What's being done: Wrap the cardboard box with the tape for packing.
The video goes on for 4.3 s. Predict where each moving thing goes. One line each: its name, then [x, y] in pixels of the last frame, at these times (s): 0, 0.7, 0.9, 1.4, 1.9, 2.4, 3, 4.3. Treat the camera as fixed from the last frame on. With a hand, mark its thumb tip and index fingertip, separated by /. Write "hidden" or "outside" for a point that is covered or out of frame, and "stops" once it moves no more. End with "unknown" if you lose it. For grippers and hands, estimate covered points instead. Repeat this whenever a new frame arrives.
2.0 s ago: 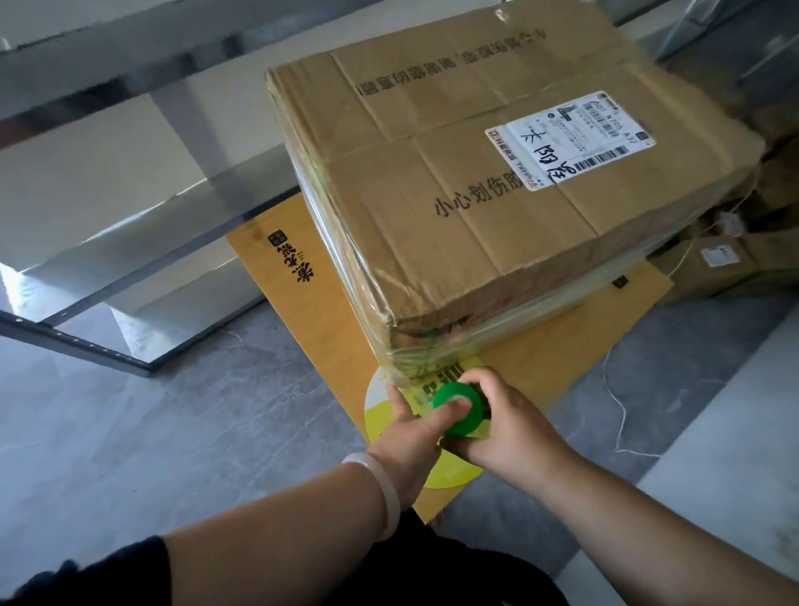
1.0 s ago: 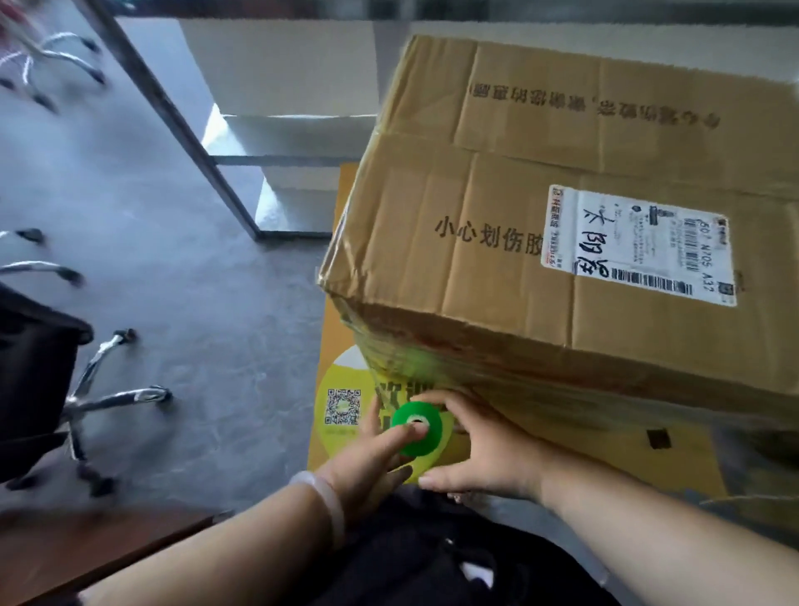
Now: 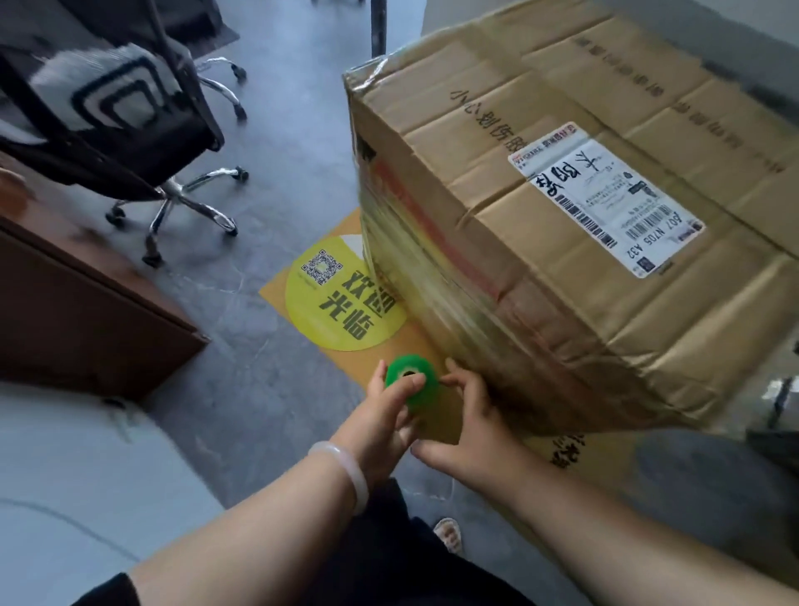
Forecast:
green roll of clear wrapping tape: [411, 382] [477, 456] [514, 483] [598, 476] [668, 435] [704, 408] [736, 350] [691, 241]
left hand: [429, 385]/[400, 358] [502, 460]/[437, 407] [543, 483]/[466, 429] [631, 482]/[544, 438] [676, 421]/[577, 427] [708, 394]/[620, 425] [746, 325]/[661, 375] [709, 218]/[646, 301]
right hand: [413, 439]/[442, 375] [489, 532]/[488, 414] [549, 556]/[528, 458] [609, 537]/[584, 459] [705, 485]/[672, 431] [766, 447]/[689, 393] outside/[720, 331] [733, 217]/[692, 260]

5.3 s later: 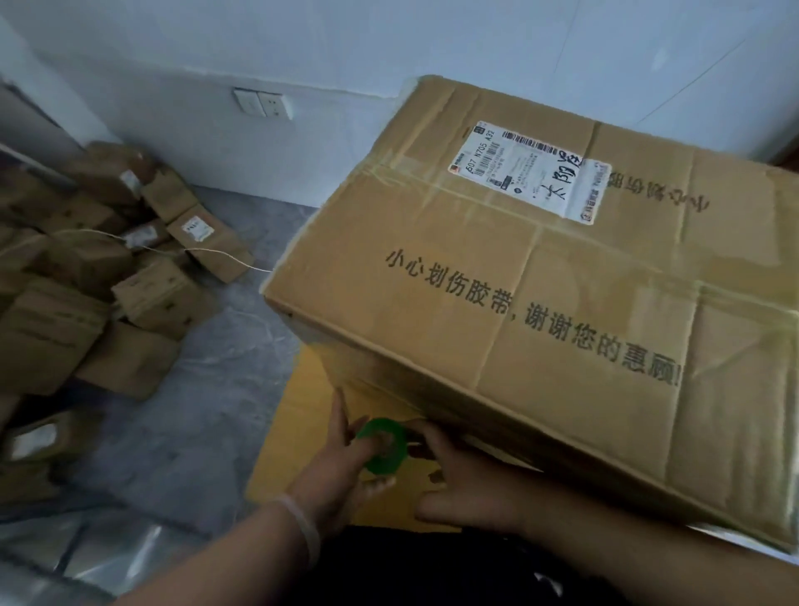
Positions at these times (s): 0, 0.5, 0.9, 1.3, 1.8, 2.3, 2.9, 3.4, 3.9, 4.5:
green roll of clear wrapping tape: [381, 447] [396, 465] [465, 517] [557, 552] [625, 579] [721, 503] [742, 416] [723, 348] [723, 298] [713, 256]
left hand: [400, 448]/[348, 381] [413, 466]/[380, 424] [486, 516]/[417, 468] [578, 546]/[497, 509] [649, 569]/[545, 525] [748, 483]/[632, 484] [741, 409]/[667, 460] [719, 338]/[678, 401] [720, 290]/[679, 359] [725, 224]/[674, 323]
right hand: [408, 505]/[393, 422] [400, 518]/[406, 427] [472, 581]/[458, 472] outside/[545, 517] outside/[612, 550] [798, 545]/[709, 480] outside/[740, 421] [779, 338]/[707, 346] [775, 292]/[715, 296] [730, 222]/[700, 276]

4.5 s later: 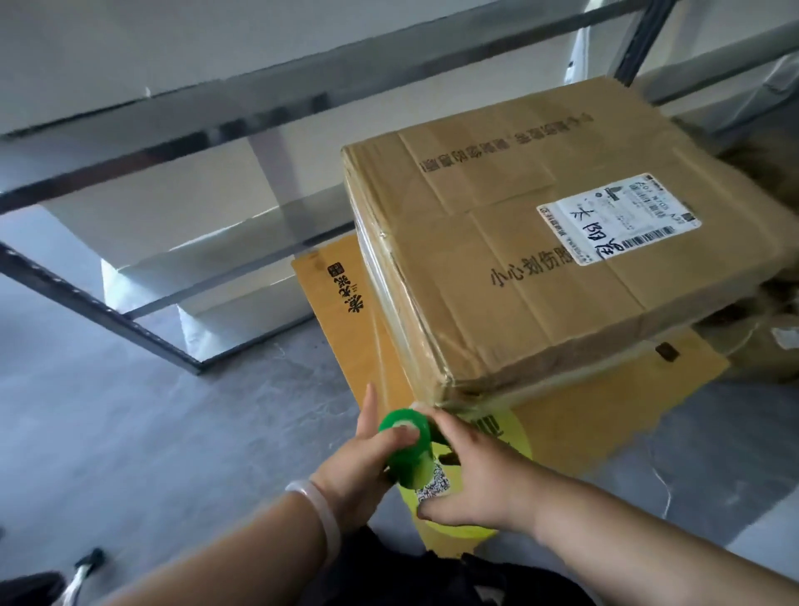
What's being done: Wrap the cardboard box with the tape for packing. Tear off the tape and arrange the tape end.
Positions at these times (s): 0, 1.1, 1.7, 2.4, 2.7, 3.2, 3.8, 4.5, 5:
green roll of clear wrapping tape: [407, 442] [552, 462] [615, 414] [667, 388] [690, 398] [707, 409] [665, 443] [649, 445] [664, 447]
left hand: [429, 446]/[392, 378] [583, 465]/[482, 411] [631, 399]/[511, 412] [686, 365]/[529, 389] [576, 428]/[543, 411] [626, 385]/[607, 392] [610, 376]/[612, 389] [599, 383]/[637, 405] [626, 375]/[666, 393]
right hand: [415, 504]/[409, 399] [578, 513]/[508, 433] [636, 461]/[605, 404] [669, 433]/[661, 368] [675, 417]/[664, 376] [689, 406]/[664, 387] [611, 393]/[598, 389] [592, 392]/[581, 394] [601, 403]/[600, 410]

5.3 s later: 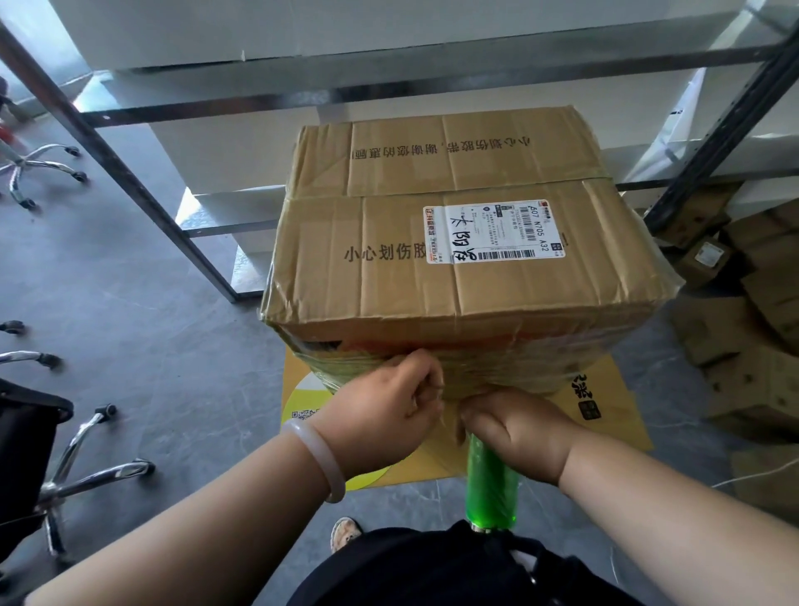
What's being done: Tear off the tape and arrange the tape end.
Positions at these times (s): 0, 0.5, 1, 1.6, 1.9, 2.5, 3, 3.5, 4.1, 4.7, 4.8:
green roll of clear wrapping tape: [492, 477] [502, 503] [490, 479] [480, 470] [547, 471] [524, 450] [502, 428] stops
left hand: [442, 401]/[437, 386] [452, 401]/[438, 391] [441, 400]/[425, 393] [446, 394]/[448, 394] [409, 361]/[413, 367] [436, 381]/[436, 382] [442, 385]/[442, 386] [442, 388]/[447, 387] [452, 388]/[449, 393] [463, 389]/[463, 393] [460, 385]/[462, 391]
right hand: [459, 414]/[455, 440] [443, 471]/[453, 445] [437, 436]/[450, 430] [440, 422]/[449, 417] [506, 419]/[519, 429] [475, 451]/[457, 417] [458, 442]/[450, 401] [436, 399]/[441, 396] [444, 404]/[446, 409] [472, 409]/[473, 418] [465, 406]/[463, 415]

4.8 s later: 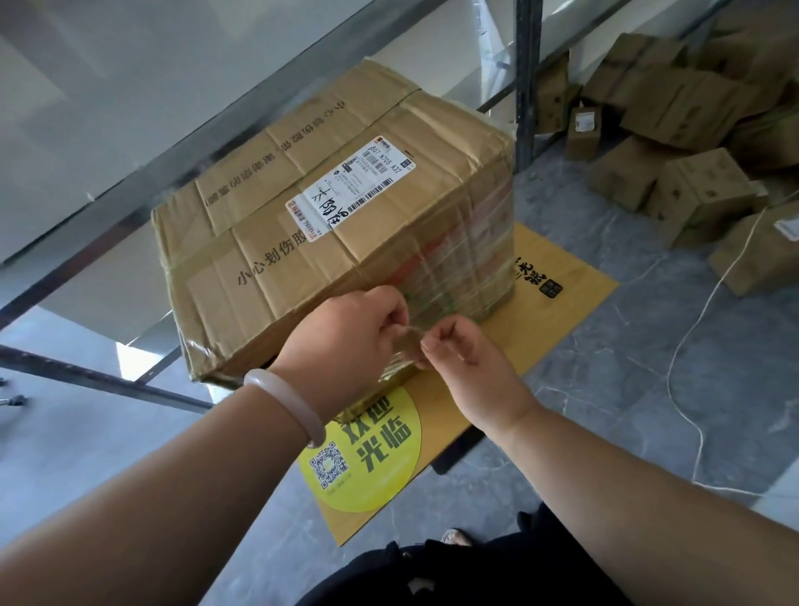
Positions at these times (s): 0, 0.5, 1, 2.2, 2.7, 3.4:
left hand: [401, 321]/[405, 325] [400, 320]/[420, 318] [394, 323]/[412, 341] [389, 313]/[388, 324] [404, 295]/[410, 307] [398, 342]/[414, 310]
right hand: [421, 339]/[424, 347] [413, 367]/[408, 365] [399, 368]/[387, 348] [422, 347]/[424, 356] [409, 326]/[410, 341] [410, 328]/[384, 372]

